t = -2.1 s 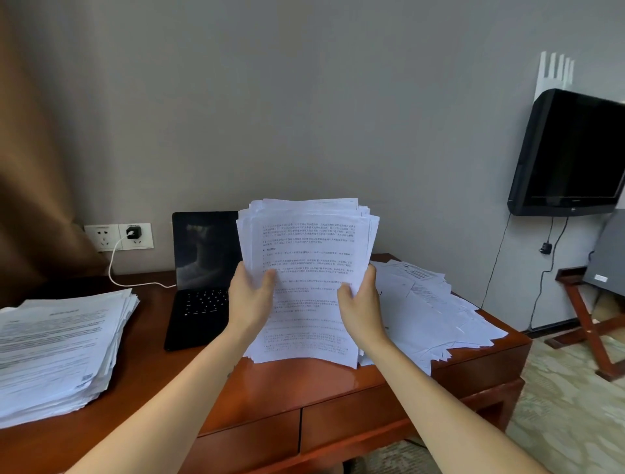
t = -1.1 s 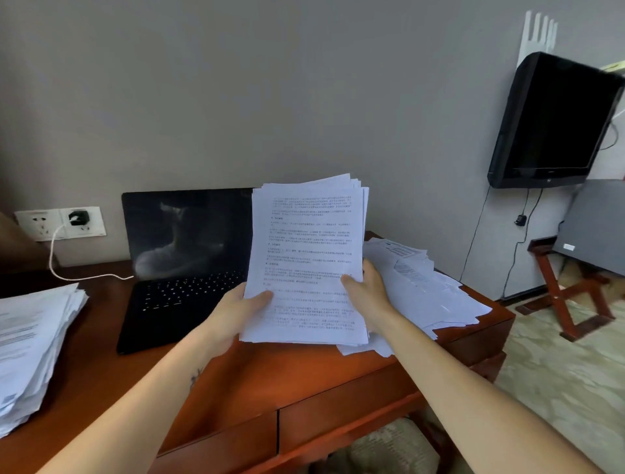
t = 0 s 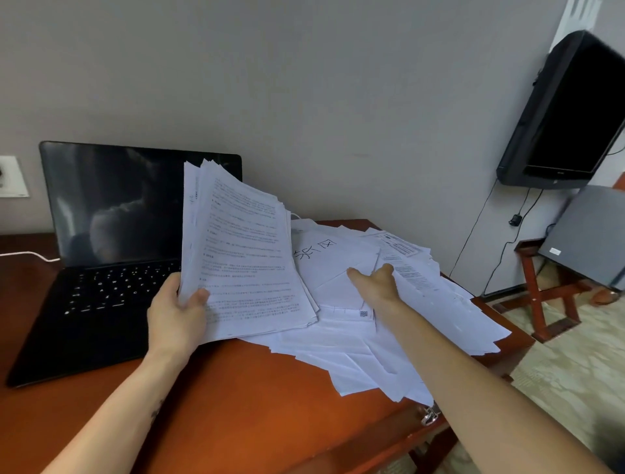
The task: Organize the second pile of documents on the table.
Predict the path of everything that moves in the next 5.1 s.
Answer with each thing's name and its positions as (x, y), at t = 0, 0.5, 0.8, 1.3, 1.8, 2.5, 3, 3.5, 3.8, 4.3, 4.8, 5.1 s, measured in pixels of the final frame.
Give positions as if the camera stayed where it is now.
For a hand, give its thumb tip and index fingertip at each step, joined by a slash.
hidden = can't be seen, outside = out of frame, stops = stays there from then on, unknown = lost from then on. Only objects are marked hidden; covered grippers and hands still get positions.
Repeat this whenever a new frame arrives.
thick stack of printed documents: (244, 258) (242, 258) (241, 257) (248, 258) (282, 282) (277, 297) (287, 316) (295, 318) (293, 323) (310, 272) (292, 255) (290, 263)
sheets with a drawing of a woman on top: (342, 288) (340, 287) (351, 265) (409, 229) (406, 244) (326, 291) (320, 303) (307, 307) (295, 318) (310, 276) (292, 255) (292, 274)
sheets with large handwritten characters on top: (327, 256) (325, 257) (325, 240) (331, 245) (331, 245) (331, 245) (331, 245) (331, 245) (331, 245) hidden hidden hidden
left hand: (203, 287)/(205, 278) (202, 287)/(203, 275) (202, 287)/(202, 274) (209, 289)/(206, 275) (241, 306)/(241, 293) (257, 317)/(258, 302) (260, 331)/(263, 316) (253, 303)/(261, 309) (265, 330)/(266, 314) (253, 314)/(258, 285) (234, 309)/(231, 275) (230, 286)/(216, 263)
right hand: (350, 269)/(376, 272) (349, 279)/(355, 280) (374, 267)/(368, 263) (452, 255)/(441, 247) (466, 266)/(453, 256) (373, 302)/(363, 295) (375, 316)/(362, 303) (362, 338)/(360, 287) (352, 345)/(344, 297) (357, 312)/(362, 285) (346, 295)/(343, 279) (352, 288)/(357, 270)

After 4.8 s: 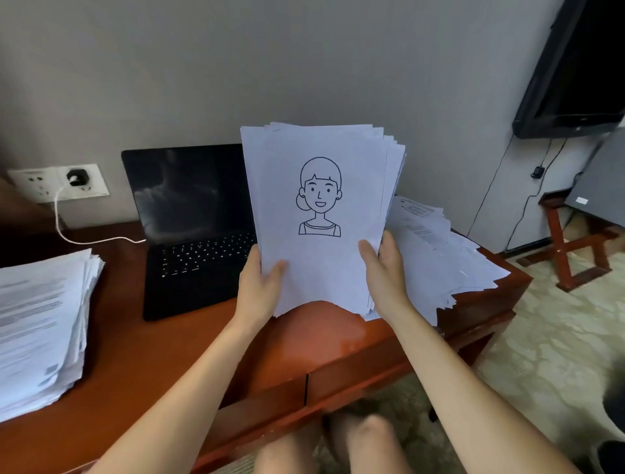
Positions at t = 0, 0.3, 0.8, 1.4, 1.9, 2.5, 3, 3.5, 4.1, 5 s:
thick stack of printed documents: (320, 220) (320, 226) (321, 230) (316, 235) (330, 234) (298, 234) (296, 233) (300, 236) stops
sheets with a drawing of a woman on top: (320, 220) (322, 233) (321, 233) (318, 235) (330, 234) (298, 234) (295, 232) (299, 234) stops
sheets with large handwritten characters on top: hidden hidden hidden hidden hidden (363, 225) (358, 223) (399, 259) (397, 263) (414, 250)
left hand: (282, 262)/(278, 238) (280, 245)/(268, 230) (281, 237)/(277, 217) (282, 263)/(284, 248) (297, 249)/(303, 235) (271, 249)/(275, 237) (270, 249)/(272, 235) (273, 250)/(276, 237) (272, 250)/(273, 237) (276, 250)/(280, 238)
right hand: (364, 246)/(360, 235) (367, 240)/(370, 227) (369, 249)/(369, 232) (364, 256)/(358, 247) (364, 244)/(356, 234) (355, 232)/(395, 225) (393, 224)/(393, 210) (438, 238)/(418, 227) (400, 251)/(425, 227) (412, 242)/(442, 236)

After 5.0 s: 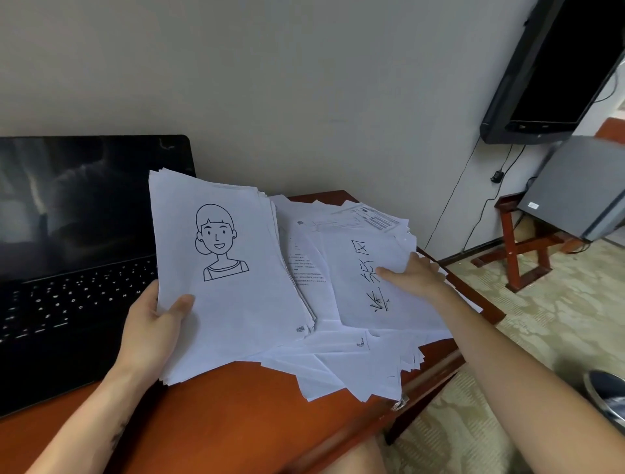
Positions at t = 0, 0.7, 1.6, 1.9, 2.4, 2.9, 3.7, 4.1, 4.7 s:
thick stack of printed documents: (228, 276) (226, 277) (247, 303) (244, 308) (253, 316) (256, 316) (257, 317) (266, 314) (270, 319)
sheets with a drawing of a woman on top: (227, 274) (226, 275) (246, 297) (233, 299) hidden hidden hidden hidden hidden
sheets with large handwritten characters on top: (376, 279) (388, 273) (361, 300) (323, 311) (299, 331) (308, 308) (276, 289) (277, 290) (292, 291)
left hand: (189, 295)/(194, 279) (190, 297)/(193, 279) (212, 310)/(216, 296) (220, 310)/(226, 299) (224, 316)/(234, 306) (223, 325)/(234, 303) (231, 307)/(238, 300) (234, 337)/(234, 302) (236, 317)/(243, 306)
right hand: (374, 269)/(408, 260) (413, 261)/(414, 253) (391, 295)/(391, 288) (367, 299)/(363, 286) (346, 308)/(330, 298) (359, 281)/(348, 282) (324, 287)/(313, 265) (331, 292)/(333, 256) (346, 285)/(340, 268)

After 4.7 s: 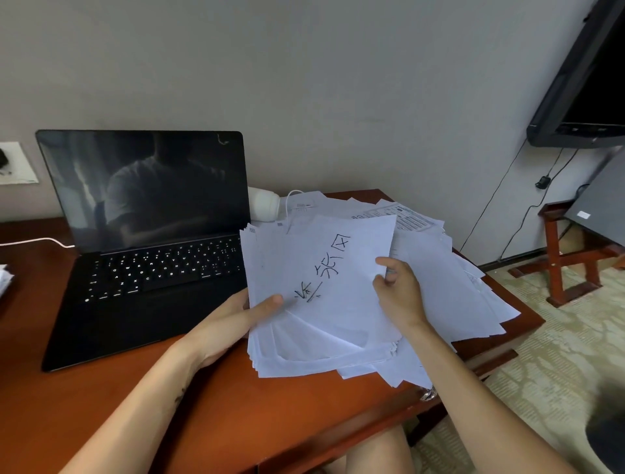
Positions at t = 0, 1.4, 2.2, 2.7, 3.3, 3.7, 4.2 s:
thick stack of printed documents: (311, 301) (274, 263) (281, 273) (290, 283) (240, 259) (224, 258) (221, 260)
sheets with large handwritten characters on top: (330, 279) (272, 274) (277, 280) (286, 283) (237, 259) (221, 260) (218, 261)
printed letter with a round stamp: (388, 269) (388, 269) (388, 269) (388, 269) (388, 269) (362, 273) (356, 271)
left hand: (282, 295)/(286, 288) (223, 301)/(209, 273) (231, 260)/(220, 239) (240, 308)/(244, 289) (200, 297)/(198, 280) (187, 296)/(182, 283) (185, 298)/(177, 280)
right hand: (380, 278)/(375, 261) (334, 282)/(341, 262) (340, 263)/(342, 245) (353, 279)/(345, 275) (367, 291)/(407, 265) (341, 320)/(353, 273) (369, 303)/(361, 256)

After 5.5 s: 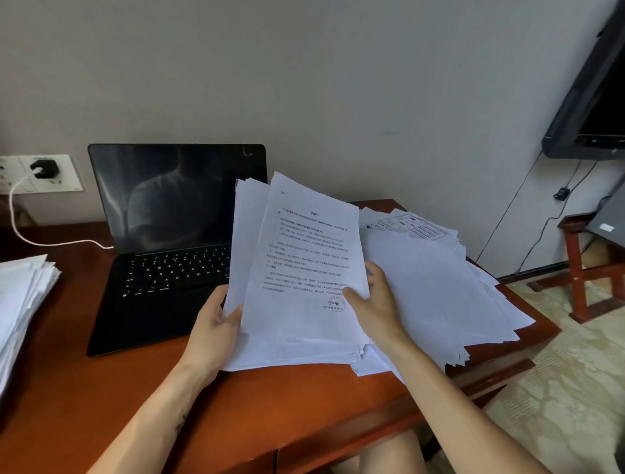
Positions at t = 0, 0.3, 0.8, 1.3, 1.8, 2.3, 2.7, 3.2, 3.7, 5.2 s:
thick stack of printed documents: (288, 285) (297, 293) (292, 295) (252, 265) (251, 264) (225, 251) (227, 253) (220, 251) (240, 256) (268, 303)
printed letter with a round stamp: (308, 262) (309, 287) (305, 296) (265, 268) (263, 268) (235, 256) (234, 259) (226, 256) (246, 258) (239, 300)
printed forms with blank backs: (400, 279) (400, 279) (400, 279) (400, 279) (389, 288) (384, 298) (378, 298) (370, 290) (391, 248) (318, 294)
left hand: (248, 302)/(252, 288) (246, 303)/(253, 296) (256, 308)/(251, 289) (222, 289)/(209, 269) (220, 288)/(208, 269) (203, 283)/(188, 266) (204, 285)/(189, 267) (200, 283)/(183, 266) (212, 287)/(199, 269) (250, 306)/(239, 287)
right hand: (344, 291)/(356, 263) (354, 302)/(351, 273) (367, 306)/(360, 282) (367, 322)/(373, 299) (405, 318)/(402, 318) (364, 339)/(362, 312) (365, 329)/(368, 315) (394, 324)/(371, 303) (421, 268)/(416, 253) (376, 312)/(374, 313)

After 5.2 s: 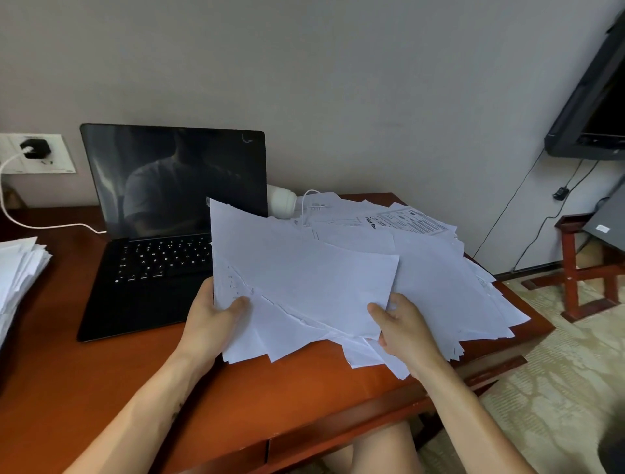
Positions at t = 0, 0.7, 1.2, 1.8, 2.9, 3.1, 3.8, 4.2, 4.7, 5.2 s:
thick stack of printed documents: (264, 293) (261, 286) (262, 286) (264, 291) (277, 289) (276, 289) (276, 292) (280, 296) (282, 290) (305, 251)
printed forms with blank backs: (317, 283) (306, 286) (303, 286) (304, 287) (287, 292) (287, 290) (293, 282) (294, 288) (296, 286) (315, 247)
blank white sheet: (366, 249) (366, 249) (366, 249) (366, 249) (366, 249) (366, 249) (366, 249) (366, 249) (400, 279) (439, 277)
left hand: (245, 295)/(235, 276) (238, 295)/(234, 277) (237, 292)/(236, 275) (243, 285)/(243, 276) (243, 302)/(237, 280) (241, 299)/(237, 281) (245, 301)/(240, 285) (242, 299)/(248, 297) (250, 306)/(244, 289) (269, 270)/(264, 255)
right hand: (373, 305)/(371, 306) (381, 299)/(368, 292) (343, 285)/(362, 262) (336, 268)/(359, 264) (317, 281)/(337, 284) (327, 280)/(343, 286) (350, 271)/(342, 274) (358, 278)/(351, 295) (361, 299)/(405, 281) (454, 295)/(465, 286)

